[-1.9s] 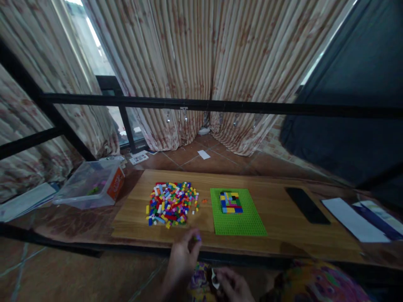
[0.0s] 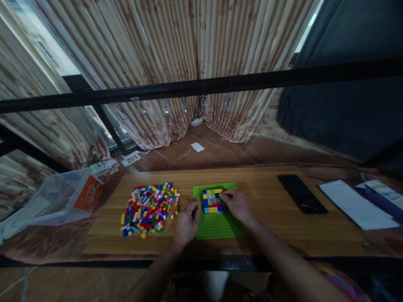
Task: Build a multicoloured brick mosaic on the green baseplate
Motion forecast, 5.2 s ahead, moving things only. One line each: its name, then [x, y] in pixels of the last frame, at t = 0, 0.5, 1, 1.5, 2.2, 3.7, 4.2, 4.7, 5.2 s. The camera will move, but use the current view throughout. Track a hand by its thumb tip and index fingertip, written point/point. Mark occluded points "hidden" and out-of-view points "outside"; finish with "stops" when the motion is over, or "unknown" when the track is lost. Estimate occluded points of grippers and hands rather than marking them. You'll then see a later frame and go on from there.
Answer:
small lime green brick: [218, 195] [218, 195] [222, 195] [221, 195] [205, 204] [204, 224] [175, 223] [176, 214] [176, 214]
left hand: [199, 210]/[202, 206] [199, 210]/[203, 206] [199, 209]/[202, 206] [199, 210]/[202, 206] [199, 210]/[201, 203] [194, 214]/[198, 207] [142, 246]/[146, 238] [137, 203]/[142, 197] [146, 201]/[149, 198]
right hand: [221, 194]/[220, 197] [220, 192]/[221, 199] [223, 193]/[222, 196] [222, 193]/[221, 196] [209, 206]/[205, 207] [205, 227]/[204, 228] [178, 227]/[176, 230] [180, 224]/[178, 222] [179, 232]/[176, 232]

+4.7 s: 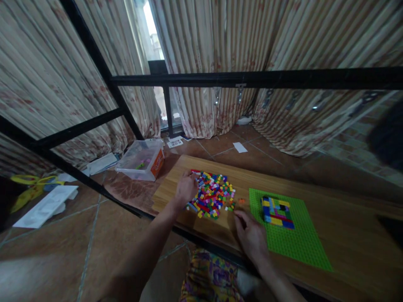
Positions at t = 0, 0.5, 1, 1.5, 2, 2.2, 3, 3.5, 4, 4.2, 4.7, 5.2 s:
small lilac brick: hidden hidden hidden hidden [240, 225] [246, 227] [280, 209] [278, 209] stops
left hand: [196, 182]/[200, 178] [202, 184]/[204, 181] [201, 183]/[204, 182] [202, 180]/[204, 181] [242, 221]/[239, 217] [250, 229]/[246, 222] [248, 226]/[251, 228] stops
right hand: [237, 218]/[233, 214] [237, 225]/[231, 223] [237, 225]/[231, 223] [237, 224]/[231, 223] [244, 229]/[241, 221] [250, 234]/[245, 227] [286, 213]/[278, 204] [281, 211]/[275, 204] [280, 211]/[272, 208] [281, 211]/[272, 209] [280, 212]/[269, 206] [283, 205]/[287, 200]

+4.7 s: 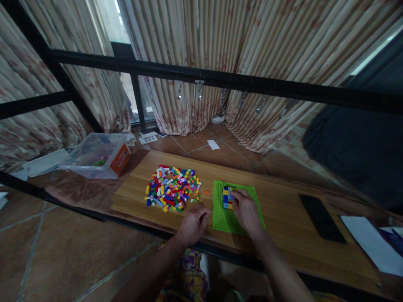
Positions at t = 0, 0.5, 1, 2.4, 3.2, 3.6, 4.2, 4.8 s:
left hand: [208, 215]/[211, 218] [207, 215]/[211, 218] [208, 215]/[210, 219] [169, 190]/[158, 182] [167, 183]/[168, 175] [168, 178]/[170, 174] [167, 176]/[171, 176] [215, 216]/[215, 213]
right hand: [235, 199]/[227, 195] [238, 193]/[242, 189] [235, 194]/[241, 189] [213, 218]/[210, 213] [185, 214]/[179, 211] [192, 218]/[185, 215] [196, 221]/[190, 220] [218, 217]/[214, 211]

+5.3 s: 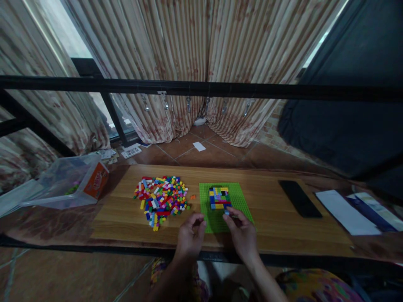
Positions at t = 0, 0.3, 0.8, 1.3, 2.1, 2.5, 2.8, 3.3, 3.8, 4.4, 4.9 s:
small light blue brick: [227, 213] [228, 198] [224, 197] stops
left hand: [204, 223]/[205, 219] [172, 231]/[174, 227] [169, 225]/[170, 223] [169, 226]/[169, 225] [169, 226]/[169, 225] [168, 226]/[169, 227] [167, 226]/[169, 228] [168, 226]/[169, 226] [167, 228]/[169, 228] [138, 219]/[141, 216] [138, 209]/[141, 201]
right hand: [226, 215]/[226, 209] [229, 201]/[227, 197] [226, 198]/[221, 195] [231, 191]/[233, 187] [223, 191]/[229, 185] [226, 189]/[229, 185] [216, 193]/[226, 186] [215, 194]/[225, 186] [240, 194]/[238, 189] [218, 215]/[215, 208] [186, 209]/[181, 207]

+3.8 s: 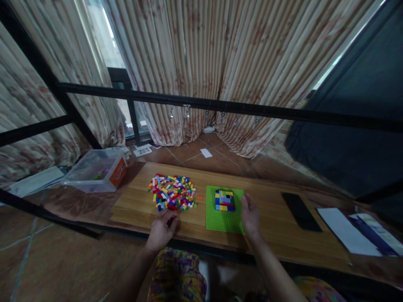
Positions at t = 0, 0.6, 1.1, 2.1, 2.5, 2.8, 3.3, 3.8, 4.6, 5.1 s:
small pink brick: hidden hidden hidden hidden [179, 186] [179, 185] [181, 183] [188, 201] [204, 225] [208, 216]
small white brick: hidden hidden hidden hidden hidden hidden [179, 184] [184, 202] [202, 225] [200, 218]
small purple brick: hidden hidden hidden hidden hidden hidden hidden [182, 203] [199, 227] [197, 219]
left hand: [176, 219]/[177, 220] [153, 207]/[155, 206] [151, 200]/[154, 194] [151, 200]/[155, 194] [151, 200]/[156, 194] [151, 199]/[155, 194] [150, 198]/[153, 194] [184, 207]/[186, 200] [201, 228]/[204, 226] [201, 223]/[202, 216]
right hand: [244, 198]/[242, 195] [222, 213]/[220, 208] [194, 205]/[190, 204] [183, 189]/[180, 189] [180, 188]/[179, 186] [179, 187]/[179, 185] [180, 184]/[180, 182] [188, 203]/[187, 202] [203, 221]/[202, 226] [207, 215]/[205, 218]

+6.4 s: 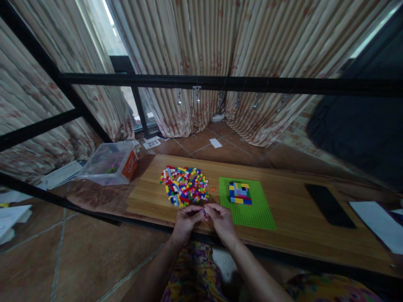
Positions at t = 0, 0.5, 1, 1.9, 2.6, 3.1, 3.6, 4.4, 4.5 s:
small white brick: [205, 211] [208, 197] stops
small purple brick: [203, 214] [200, 209] [203, 210] [232, 193] hidden hidden [235, 193] stops
left hand: [205, 212]/[204, 210] [202, 210]/[200, 205] [204, 211]/[203, 206] [205, 211]/[204, 207] [205, 212]/[205, 208] [205, 212]/[205, 208] [205, 217]/[207, 215] [188, 220]/[195, 219] [183, 219]/[190, 218]
right hand: [205, 205]/[203, 207] [209, 198]/[205, 196] [206, 213]/[199, 207] [234, 193]/[232, 192] [236, 187]/[239, 182] [232, 187]/[245, 180] unknown

